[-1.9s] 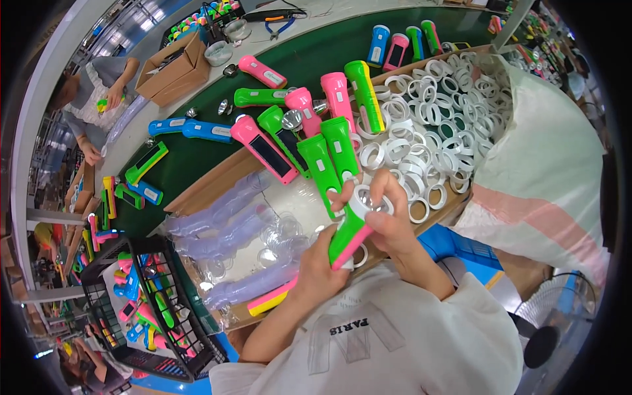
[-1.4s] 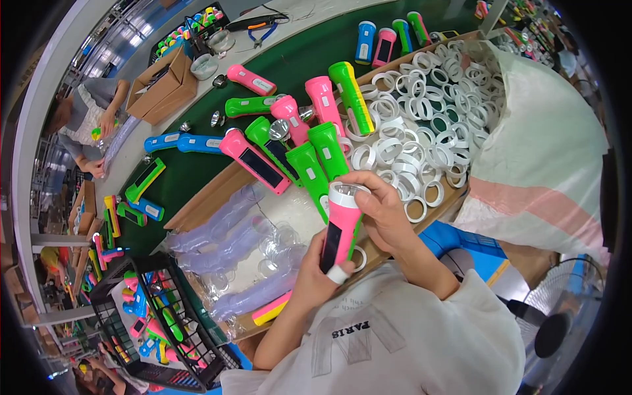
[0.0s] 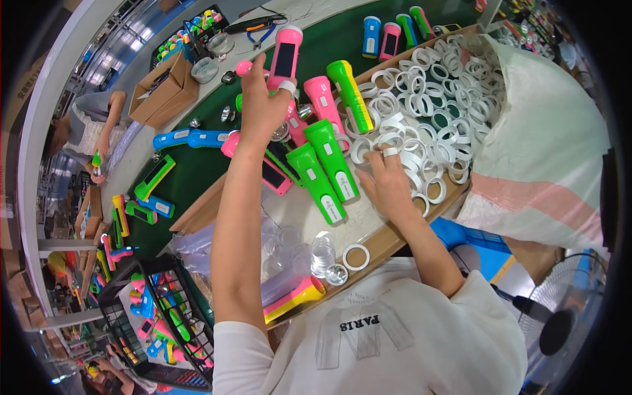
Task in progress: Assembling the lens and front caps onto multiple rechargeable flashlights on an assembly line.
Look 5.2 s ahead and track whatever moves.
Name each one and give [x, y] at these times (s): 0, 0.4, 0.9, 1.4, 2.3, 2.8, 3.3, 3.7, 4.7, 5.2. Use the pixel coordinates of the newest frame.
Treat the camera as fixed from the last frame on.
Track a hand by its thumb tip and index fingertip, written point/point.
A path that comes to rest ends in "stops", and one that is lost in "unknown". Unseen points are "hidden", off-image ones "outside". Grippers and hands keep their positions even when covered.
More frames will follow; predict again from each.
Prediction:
pink and green flashlight: [284, 57] [374, 45] stops
pink and yellow flashlight: [245, 69] [245, 69] [245, 69] [245, 69] [265, 53] [303, 185] [305, 238] [331, 252] [351, 217] [342, 235]
white plastic cap ring: [387, 145] [368, 156] [346, 176] [325, 186] [338, 171] [342, 166] [353, 217] [361, 209] [375, 194] [362, 194]
left hand: [290, 77]/[262, 53] [265, 212]/[262, 199] [251, 213]/[255, 201] [270, 195]/[271, 189] [269, 74]/[262, 68] [256, 253]/[281, 238] [274, 273]/[283, 234] [313, 284]/[323, 252] [330, 250]/[333, 220] [342, 271]/[334, 241]
right hand: [360, 175]/[367, 160] [366, 172]/[374, 162] [346, 197]/[357, 186] [324, 204]/[328, 176] [332, 197]/[341, 156] [336, 187]/[358, 139] [351, 242]/[345, 196] [358, 227]/[346, 217] [367, 167]/[347, 185] [368, 187]/[345, 184]

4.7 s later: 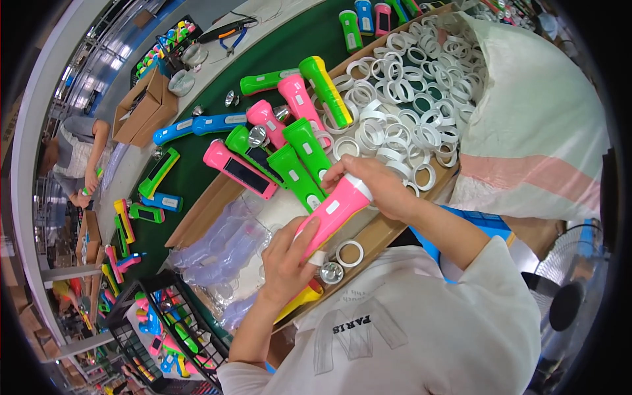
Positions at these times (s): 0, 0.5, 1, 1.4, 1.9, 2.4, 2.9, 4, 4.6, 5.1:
pink and yellow flashlight: [332, 214] [332, 227] [335, 202] [337, 226] [357, 238] [274, 210] [284, 205] [332, 211] [262, 65] [307, 11]
pink flashlight with solar panel: [240, 170] [240, 170] [240, 170] [240, 170] [240, 170] [240, 170] [240, 170] [240, 170] [240, 170] [253, 200]
white plastic cap ring: [358, 187] [343, 188] [338, 187] [334, 187] [345, 207] [254, 174] [261, 163] [323, 175] hidden hidden
white plastic cap ring: hidden hidden hidden hidden hidden hidden hidden hidden [357, 156] [336, 160]
left hand: [320, 247]/[318, 217] [333, 268]/[320, 239] [330, 237]/[329, 209] [329, 253]/[335, 233] [364, 286]/[354, 255] [281, 239]/[272, 228] [255, 241]/[275, 213] [333, 241]/[308, 217] [208, 125]/[204, 110] [253, 208]/[236, 187]
right hand: [346, 160]/[328, 180] [348, 181]/[325, 180] [342, 151]/[325, 154] [348, 175]/[328, 166] [357, 211]/[350, 199] [347, 174]/[353, 155] [324, 185]/[310, 158] [313, 182]/[316, 165] [356, 178]/[360, 164] [341, 183]/[342, 171]

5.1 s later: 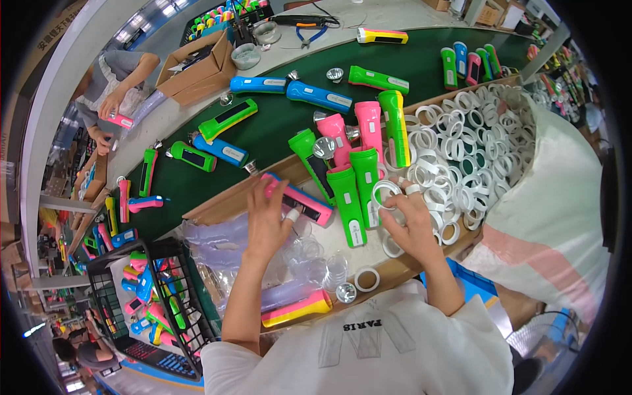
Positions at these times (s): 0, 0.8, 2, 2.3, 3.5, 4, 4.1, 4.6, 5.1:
pink and green flashlight: [379, 80] [379, 80] [363, 43] [330, 123] [373, 283] [379, 227] [380, 222] [390, 239] [405, 266]
pink flashlight with solar panel: [297, 200] [318, 204] stops
white plastic cap ring: [387, 194] [374, 196] [393, 168] [384, 187] hidden hidden hidden [425, 207] [430, 231]
left hand: [293, 208]/[285, 184] [276, 210]/[275, 203] [383, 93]/[368, 70] [375, 171]/[358, 135] [338, 302]/[361, 253] [361, 253]/[368, 219] [358, 247]/[367, 216] [382, 277]/[374, 239] [407, 307]/[405, 269]
right hand: [384, 215]/[389, 205] [372, 216]/[377, 189] [385, 187]/[407, 151] [379, 213]/[398, 174] [400, 299]/[403, 272] [418, 187]/[393, 196] [416, 180]/[393, 193] [424, 209]/[419, 186] [451, 241]/[434, 225]

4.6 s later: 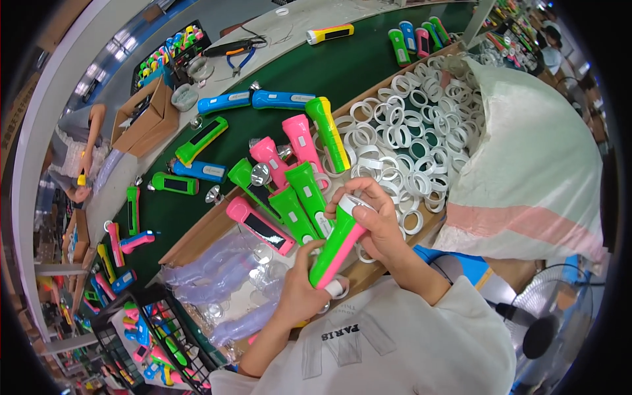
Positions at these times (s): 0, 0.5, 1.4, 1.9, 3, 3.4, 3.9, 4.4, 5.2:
pink and green flashlight: [337, 244] [352, 269] [312, 309] [327, 230] [292, 98] stops
blue and green flashlight: [281, 100] [281, 100] [281, 100] [281, 100] [281, 100] [281, 100] [325, 62] [326, 55] [309, 228]
white plastic cap ring: [357, 207] [361, 232] [346, 210] [339, 201] hidden hidden hidden hidden hidden
white plastic cap ring: hidden hidden hidden hidden [352, 201] [327, 198] [345, 178] [353, 169] [341, 200]
clear round lens: hidden hidden hidden hidden [255, 244] [295, 207] [345, 178] [353, 169] hidden
left hand: [340, 280]/[324, 246] [368, 306]/[357, 269] [297, 323]/[323, 286] [331, 264]/[312, 234] [243, 245]/[245, 237] [284, 205]/[282, 197] [331, 67]/[324, 55] [309, 80]/[304, 76] [259, 286]/[289, 263]
right hand: [354, 210]/[347, 188] [383, 238]/[367, 225] [355, 323]/[344, 320] [361, 176]/[329, 180] [347, 212]/[352, 182] [326, 217]/[327, 179] [343, 197]/[343, 160] [347, 188]/[360, 149] [338, 222]/[337, 183]

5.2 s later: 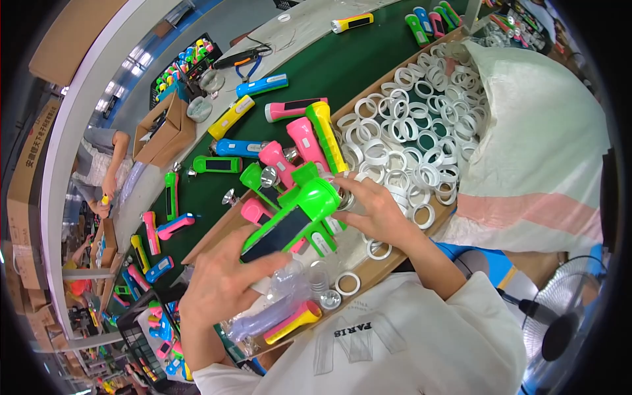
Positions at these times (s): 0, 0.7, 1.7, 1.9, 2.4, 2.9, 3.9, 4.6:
blue and green flashlight: [291, 219] [314, 246] [317, 250] [316, 239] [292, 278] [305, 224] [315, 259] [242, 212]
white plastic cap ring: [342, 196] hidden [335, 207] [334, 206] [323, 238] [324, 236] [326, 233] [228, 170]
left hand: [261, 276]/[285, 254] [307, 277]/[320, 250] [295, 267]/[331, 255] [328, 265]/[312, 240] [307, 310]/[306, 269] [306, 254]/[300, 214] [340, 281]/[333, 257] [225, 220]/[259, 207]
right hand: [341, 217]/[337, 179] [343, 210]/[328, 211] [351, 200]/[323, 191] [333, 203]/[323, 189] [316, 264]/[301, 239] [308, 175]/[305, 189] [317, 235]/[329, 224] [353, 185]/[359, 168]

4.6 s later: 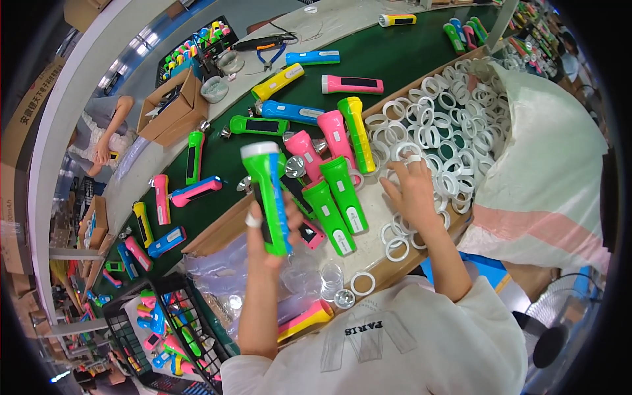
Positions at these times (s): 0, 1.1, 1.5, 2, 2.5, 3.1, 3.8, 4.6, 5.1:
blue and green flashlight: [268, 197] [374, 252] [359, 212] [400, 67] [366, 24] stops
blue and green flashlight: [313, 57] [313, 57] [313, 57] [313, 57] [313, 57] [313, 57] [333, 49] [236, 118] [259, 209]
white plastic cap ring: [260, 150] [384, 220] [364, 173] hidden hidden hidden hidden hidden hidden
white plastic cap ring: hidden hidden hidden [390, 180] [386, 177] [344, 211] [389, 164] [351, 183] [338, 217]
left hand: [251, 204]/[288, 193] [379, 285]/[372, 259] [377, 241]/[359, 212] [288, 247]/[280, 229] [279, 267]/[284, 244] [326, 218]/[326, 206] [323, 62]/[320, 41] [259, 138]/[242, 112] [312, 227]/[282, 170]
right hand: [382, 182]/[390, 166] [378, 225]/[376, 209] [367, 196]/[364, 162] [416, 56]/[420, 59] [383, 194]/[388, 183] [361, 191]/[341, 200] [407, 152]/[384, 162] [369, 165]/[344, 178] [355, 193]/[323, 200]

